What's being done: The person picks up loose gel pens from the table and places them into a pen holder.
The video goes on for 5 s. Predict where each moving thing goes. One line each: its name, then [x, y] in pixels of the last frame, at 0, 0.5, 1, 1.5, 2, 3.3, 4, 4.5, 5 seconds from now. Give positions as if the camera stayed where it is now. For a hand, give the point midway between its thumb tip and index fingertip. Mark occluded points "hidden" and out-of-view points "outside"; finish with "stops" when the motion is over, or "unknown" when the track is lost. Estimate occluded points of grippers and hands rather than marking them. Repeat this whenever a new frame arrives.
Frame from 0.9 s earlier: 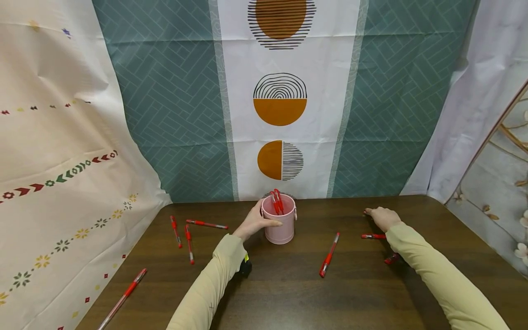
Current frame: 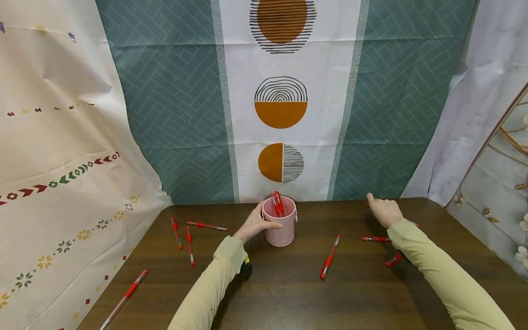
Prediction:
red gel pen: [393, 213] [382, 209] [372, 201] [366, 195] [362, 198] [338, 188] [328, 184] [319, 180] [308, 176]
right hand: [373, 203] [365, 202] [360, 194] [358, 188] [352, 184] [331, 172] [320, 167] [314, 161] [304, 157]

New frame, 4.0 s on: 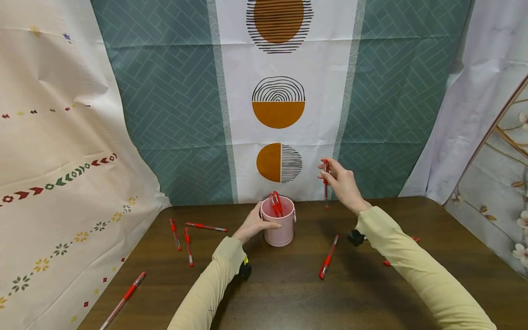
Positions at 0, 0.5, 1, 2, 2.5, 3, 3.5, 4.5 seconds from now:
red gel pen: [326, 183] [317, 180] [306, 176] [286, 196] [284, 201] [283, 202] [282, 203] [279, 205]
right hand: [318, 167] [312, 161] [302, 157] [278, 182] [278, 188] [277, 191] [275, 194] [279, 186]

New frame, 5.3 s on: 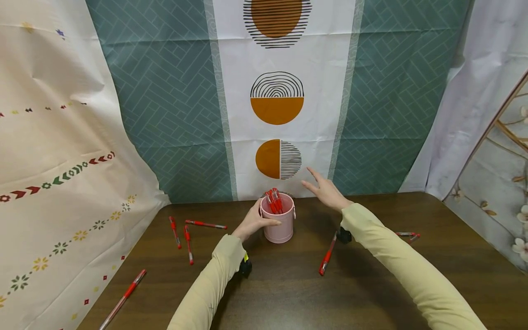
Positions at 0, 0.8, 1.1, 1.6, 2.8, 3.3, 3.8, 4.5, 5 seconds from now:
red gel pen: [403, 234] [403, 234] [403, 234] [403, 234] [403, 234] [371, 234] [373, 232] [373, 224] [369, 216]
right hand: [303, 175] [327, 184] [335, 195] [349, 212] [358, 231] [359, 233] [365, 231] [367, 219] [362, 211]

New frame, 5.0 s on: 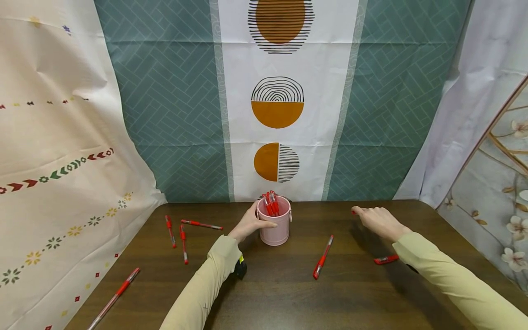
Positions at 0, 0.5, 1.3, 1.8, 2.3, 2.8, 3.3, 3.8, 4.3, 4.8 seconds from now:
red gel pen: [370, 219] [362, 208] [342, 196] [331, 193] [323, 191] [309, 184] [297, 177] [286, 188] [282, 199] [280, 201]
right hand: [359, 215] [348, 205] [330, 191] [324, 179] [323, 174] [311, 166] [297, 161] [282, 172] [274, 186] [273, 191]

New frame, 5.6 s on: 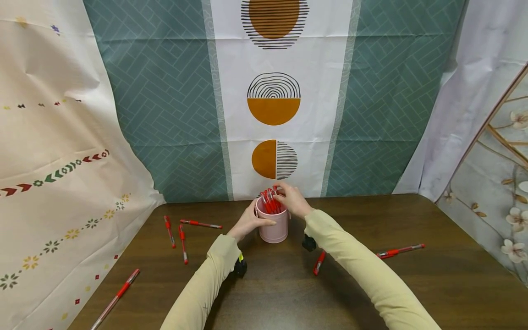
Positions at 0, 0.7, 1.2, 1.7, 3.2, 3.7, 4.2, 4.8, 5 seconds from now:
red gel pen: [321, 258] [321, 258] [321, 258] [321, 258] [321, 258] [321, 254] [324, 252] [326, 240] [326, 234]
right hand: [270, 192] [283, 181] [305, 180] [320, 187] [309, 263] [307, 267] [310, 260] [314, 244] [314, 237]

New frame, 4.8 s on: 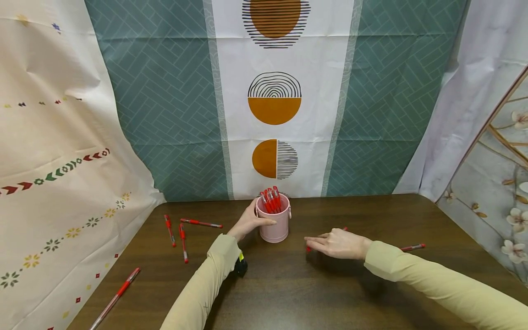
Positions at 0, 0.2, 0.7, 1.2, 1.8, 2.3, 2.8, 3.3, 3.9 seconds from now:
red gel pen: [327, 240] [326, 234] [325, 224] [320, 206] [312, 193] [302, 185] [295, 177] [287, 183] [282, 194]
right hand: [314, 244] [314, 236] [310, 222] [304, 202] [301, 188] [296, 172] [293, 161] [282, 165] [276, 180]

